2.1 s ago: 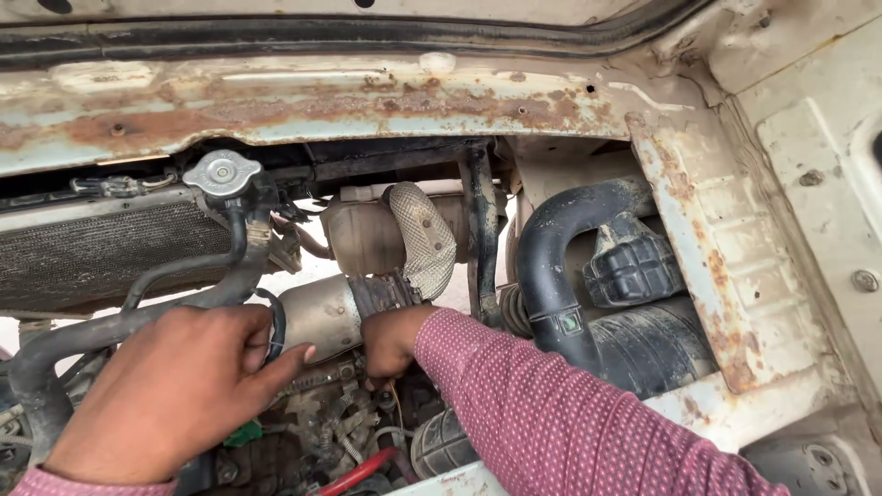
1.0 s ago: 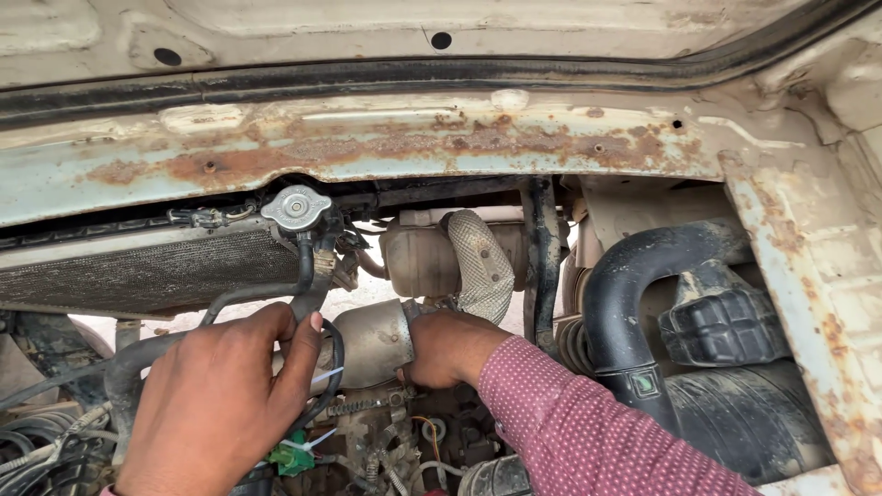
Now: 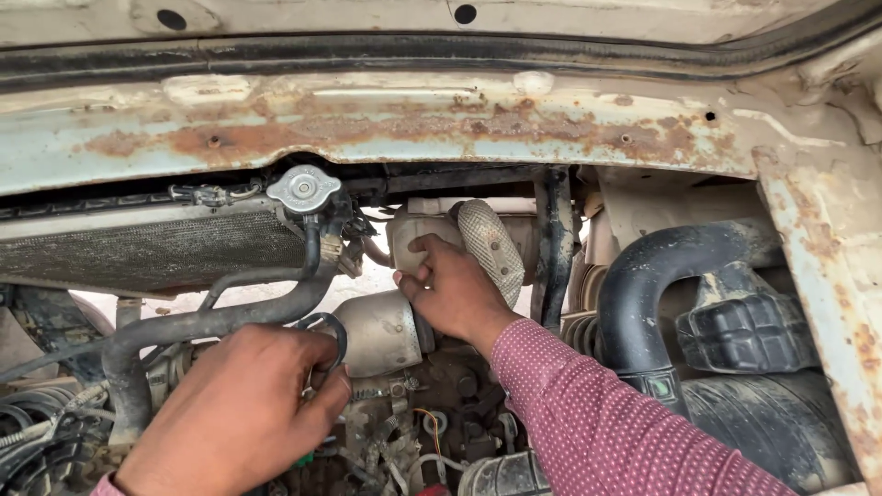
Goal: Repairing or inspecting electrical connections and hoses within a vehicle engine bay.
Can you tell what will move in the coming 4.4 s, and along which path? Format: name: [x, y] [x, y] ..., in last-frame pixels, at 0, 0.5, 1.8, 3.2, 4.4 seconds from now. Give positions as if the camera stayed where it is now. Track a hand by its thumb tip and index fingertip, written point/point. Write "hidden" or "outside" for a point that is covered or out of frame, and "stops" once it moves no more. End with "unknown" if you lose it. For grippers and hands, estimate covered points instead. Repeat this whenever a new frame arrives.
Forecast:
left hand: [342, 386]/[317, 382] [334, 388]/[311, 387] [357, 249]/[324, 266] [414, 271]/[363, 209] [405, 266]/[361, 203]
right hand: [399, 285]/[416, 251] [358, 270]/[375, 203] [374, 199]/[367, 176] [395, 240]/[387, 223] [387, 236]/[382, 220]

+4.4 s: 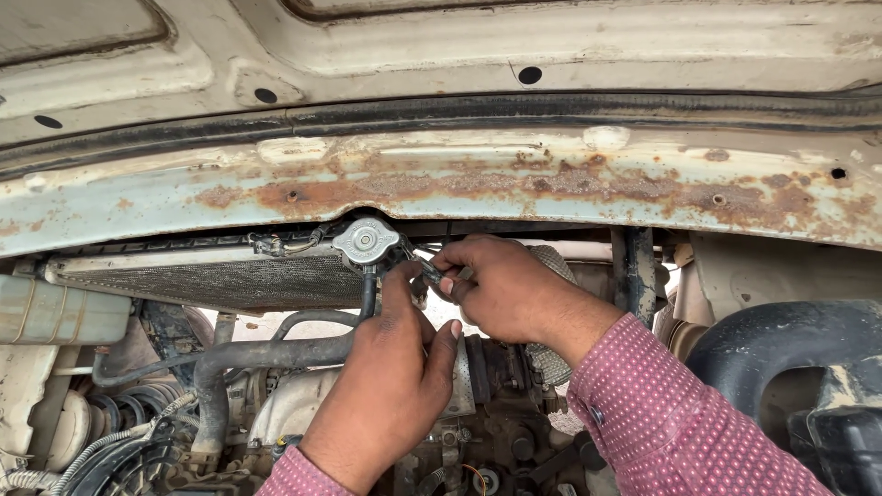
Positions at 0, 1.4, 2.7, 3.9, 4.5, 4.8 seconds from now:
black electrical plug connector: [269, 245] [269, 245] hidden hidden [291, 262] [294, 262]
left hand: [450, 327]/[415, 260] [234, 266]/[222, 247] [270, 257]/[265, 251] [273, 252]/[263, 256] stops
right hand: [440, 289]/[438, 270] [436, 312]/[442, 283] [266, 290]/[284, 291] [280, 290]/[266, 265] [277, 295]/[276, 269] [277, 298]/[276, 268]

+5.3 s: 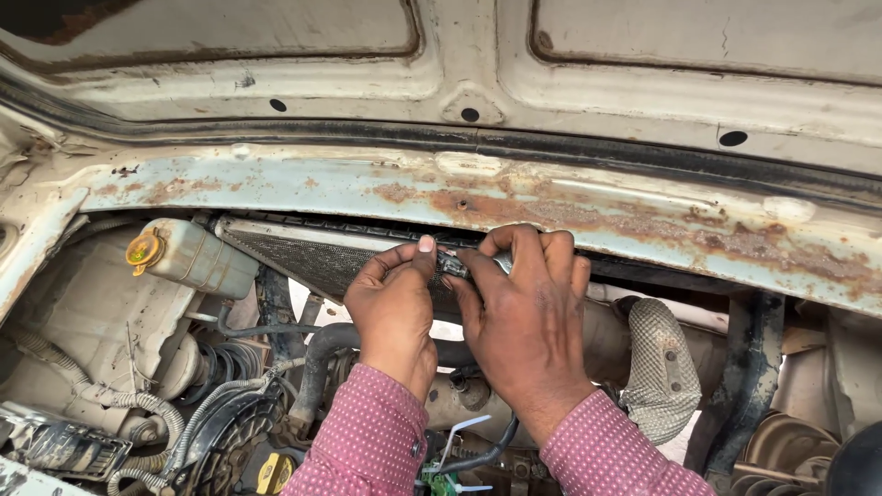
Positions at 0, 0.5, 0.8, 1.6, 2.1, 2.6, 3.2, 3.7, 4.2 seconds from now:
left hand: [427, 242]/[418, 249] [429, 245]/[416, 247] [434, 244]/[420, 245] [441, 262]/[439, 231] [440, 264]/[440, 234] [442, 256]/[442, 233] [442, 256]/[440, 234] [438, 242]/[443, 229] [442, 247]/[446, 230]
right hand: [454, 287]/[462, 257] [456, 293]/[469, 275] [458, 295]/[472, 279] [459, 294]/[473, 272] [449, 298]/[472, 276] [444, 283]/[480, 275] [439, 285]/[477, 280] [451, 282]/[476, 267] [453, 281]/[477, 271]

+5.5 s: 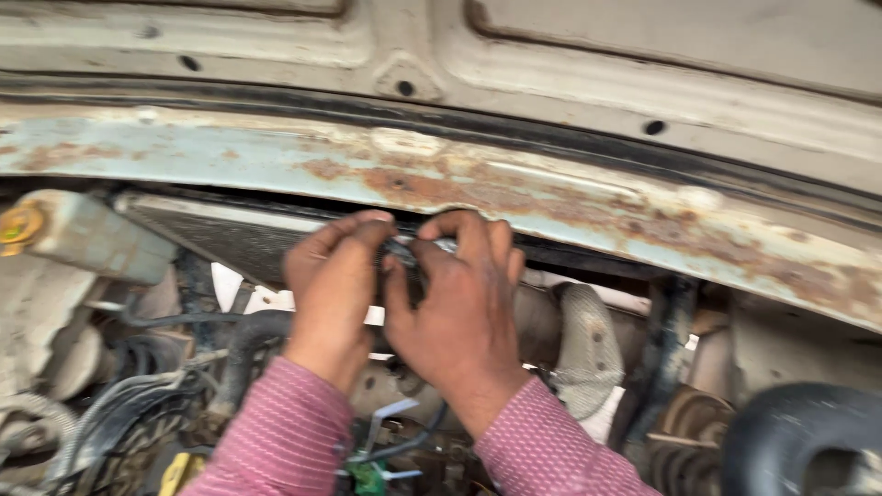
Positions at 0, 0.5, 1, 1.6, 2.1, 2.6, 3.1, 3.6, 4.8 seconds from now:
black electrical plug connector: [400, 251] [409, 255] [418, 253] [417, 250] [409, 244] [400, 240] [405, 245] [411, 233] [411, 233]
thin dark wire with clip: hidden hidden hidden [539, 268] [555, 300] hidden hidden hidden hidden
left hand: [383, 228]/[385, 220] [400, 234]/[387, 227] [412, 234]/[398, 234] [414, 231]/[401, 230] [414, 232]/[396, 231] [438, 245]/[396, 238] [446, 251]/[406, 242] [506, 289]/[414, 239] [574, 326]/[521, 356]
right hand: [395, 271]/[413, 255] [535, 298]/[519, 293] [542, 282]/[550, 249] [562, 253]/[545, 247] [546, 268]/[541, 270] [557, 340]/[565, 335] [582, 370]/[576, 352] [549, 366]/[565, 372] [538, 427]/[562, 427]

